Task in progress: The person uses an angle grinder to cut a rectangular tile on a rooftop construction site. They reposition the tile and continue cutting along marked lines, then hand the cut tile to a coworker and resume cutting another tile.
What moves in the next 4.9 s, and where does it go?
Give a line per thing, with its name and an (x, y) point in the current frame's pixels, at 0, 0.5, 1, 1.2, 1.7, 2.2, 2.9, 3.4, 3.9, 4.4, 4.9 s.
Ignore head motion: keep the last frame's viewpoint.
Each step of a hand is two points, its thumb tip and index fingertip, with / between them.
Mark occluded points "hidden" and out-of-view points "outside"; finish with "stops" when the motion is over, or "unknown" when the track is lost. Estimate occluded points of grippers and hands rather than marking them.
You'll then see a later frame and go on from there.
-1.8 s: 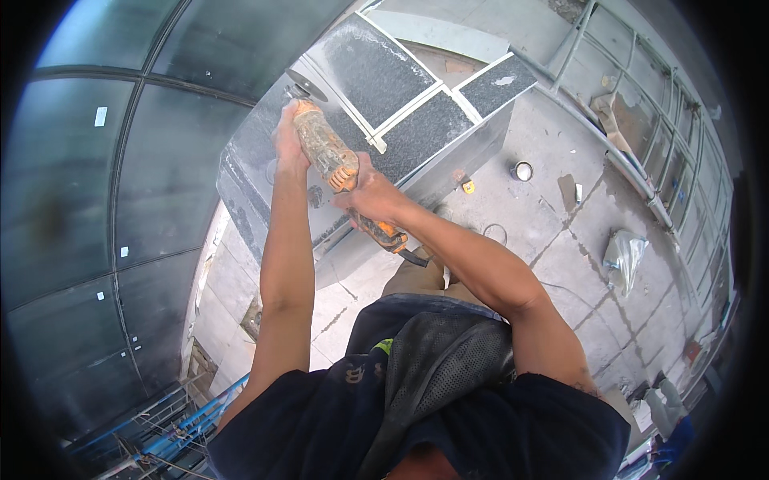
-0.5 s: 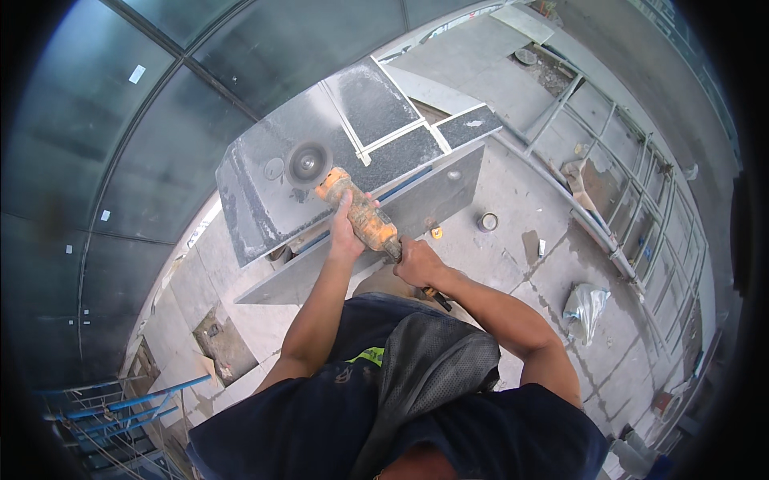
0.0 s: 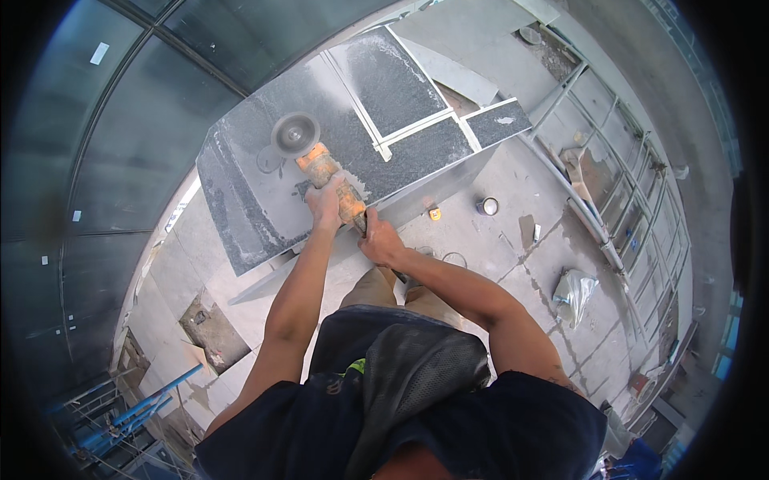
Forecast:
orange angle grinder: (333, 186) (316, 171) (311, 179) (309, 185) (309, 184) (310, 181) stops
dark rectangular tile with taped edges: (387, 82) (387, 82) (394, 91) (392, 99) (391, 101) (391, 98) (391, 95) (386, 100) (392, 96) stops
left hand: (340, 174)/(332, 173) (323, 157)/(317, 157) (318, 167)/(308, 171) stops
right hand: (362, 239)/(368, 217) (415, 158)/(433, 146) (414, 72)/(430, 82) (400, 64)/(415, 75) (405, 56)/(415, 70) (409, 56)/(416, 70) (405, 47)/(414, 61) (403, 46)/(410, 63) (405, 46)/(414, 61) (407, 46)/(417, 60) (410, 55)/(421, 69)

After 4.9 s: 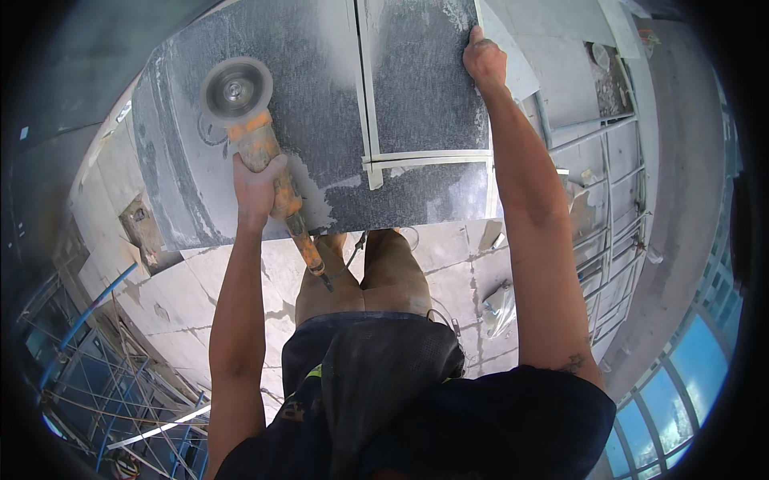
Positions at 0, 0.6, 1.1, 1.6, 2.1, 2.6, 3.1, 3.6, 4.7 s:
dark rectangular tile with taped edges: (423, 68) (429, 62) (427, 70) (430, 69) (433, 64) (440, 64) (425, 74) (434, 82) (463, 107)
right hand: (476, 27)/(478, 47) (485, 31)/(485, 53) (483, 26)/(482, 47) (488, 33)/(487, 55) (491, 30)/(489, 51) (494, 25)/(496, 46) (474, 25)/(487, 40) (458, 42)/(469, 55) (495, 76)/(491, 86)

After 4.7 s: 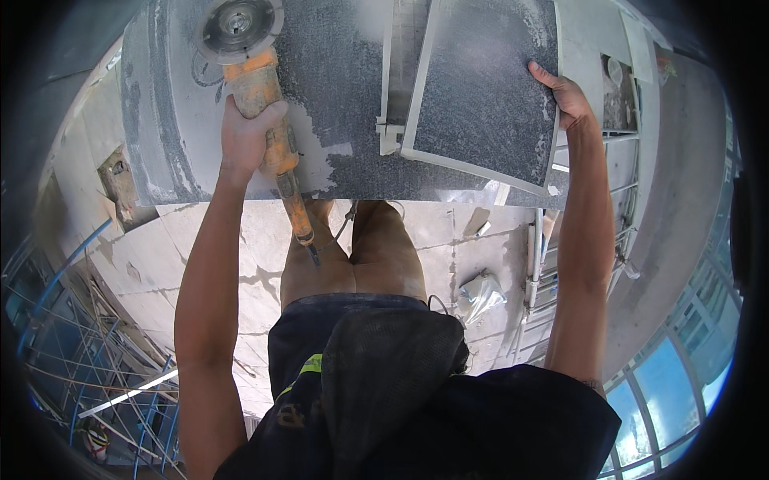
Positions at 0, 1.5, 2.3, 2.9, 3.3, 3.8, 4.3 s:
orange angle grinder: (263, 110) (257, 102) (254, 102) (260, 100) (254, 96) (258, 89) (232, 129)
dark rectangular tile with taped edges: (487, 86) (464, 134) (452, 114) (447, 111) (447, 109) (469, 142) (469, 142)
left hand: (281, 102)/(261, 90) (275, 92)/(255, 78) (269, 92)/(255, 71) (276, 94)/(260, 76) (276, 85)/(265, 68) (271, 80)/(275, 62) (240, 136)/(258, 96)
right hand: (527, 62)/(517, 72) (498, 145)/(516, 150) (496, 115)/(524, 126) (516, 67)/(520, 96) (534, 87)/(559, 103) (363, 230)/(393, 214) (358, 181)/(399, 187)

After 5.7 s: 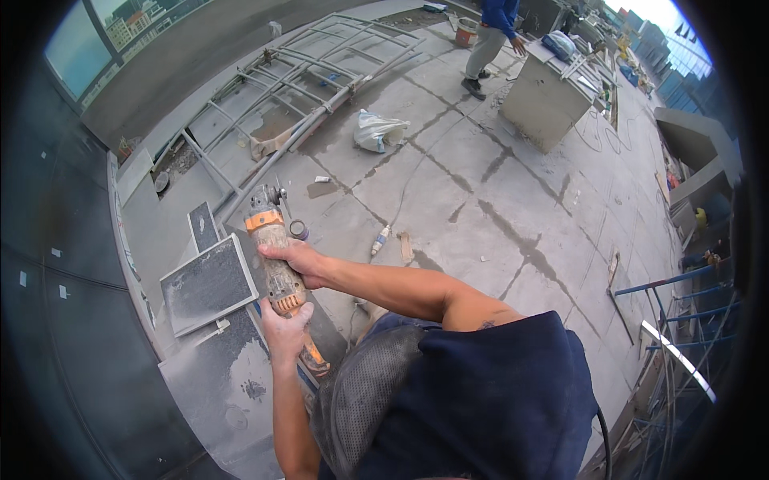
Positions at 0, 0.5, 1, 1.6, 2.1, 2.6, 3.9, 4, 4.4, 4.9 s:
orange angle grinder: (278, 264) (304, 288) (317, 308) (294, 321) (285, 310) stops
left hand: (307, 303)/(283, 294) (327, 332)/(296, 324) (330, 344)/(327, 346) (319, 369)/(296, 364) (311, 354)/(291, 352) stops
right hand: (260, 249)/(256, 248) (289, 279)/(290, 283) (300, 299)/(308, 298) (281, 318)/(292, 307) (271, 301)/(273, 297) stops

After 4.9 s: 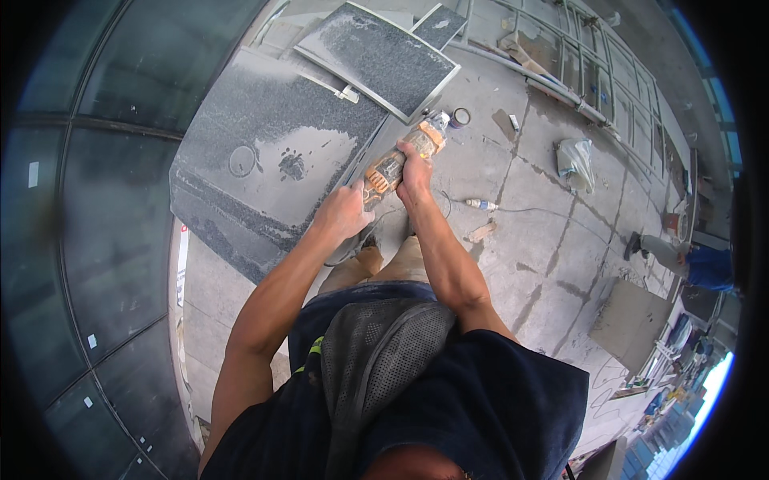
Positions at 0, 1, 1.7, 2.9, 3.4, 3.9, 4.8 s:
orange angle grinder: (401, 160) (425, 164) (471, 173) (459, 177) (466, 179) (438, 162) (280, 136)
left hand: (368, 213)/(356, 187) (387, 218)/(375, 188) (494, 239)/(494, 226) (508, 218)/(519, 218) (515, 219)/(523, 219) (488, 218)/(482, 195) (318, 223)/(302, 200)
right hand: (400, 143)/(402, 143) (423, 147)/(425, 147) (448, 173)/(476, 150) (451, 193)/(461, 155) (458, 193)/(465, 156) (412, 178)/(436, 132) (255, 122)/(264, 95)

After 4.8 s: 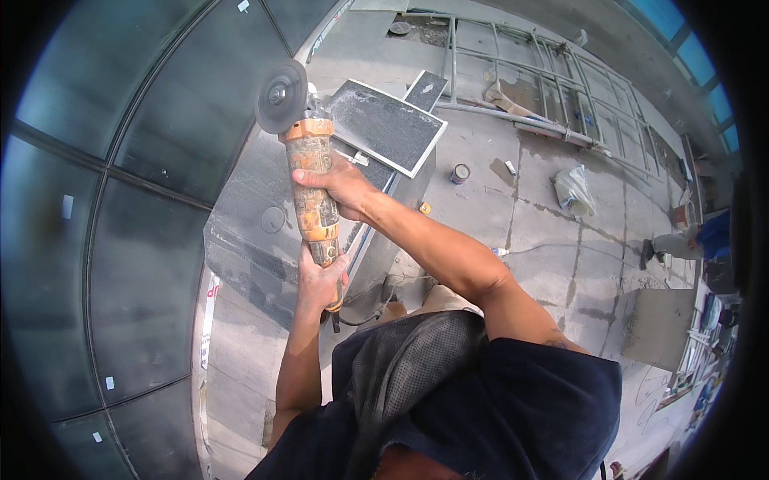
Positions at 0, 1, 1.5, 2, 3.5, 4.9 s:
orange angle grinder: (312, 186) (580, 310) (582, 333) (582, 328) (604, 331) (588, 393)
dark rectangular tile with taped edges: (382, 125) (366, 127) (374, 128) (378, 130) (413, 124) (549, 186)
left hand: (345, 258)/(331, 241) (370, 153)/(377, 156) (380, 154)/(384, 154) (376, 156)/(377, 156) (431, 171)/(422, 158) (533, 179)/(532, 179)
right hand: (295, 171)/(297, 154) (600, 313)/(590, 299) (599, 339)/(592, 322) (602, 334)/(593, 318) (618, 338)/(612, 324) (592, 407)/(596, 393)

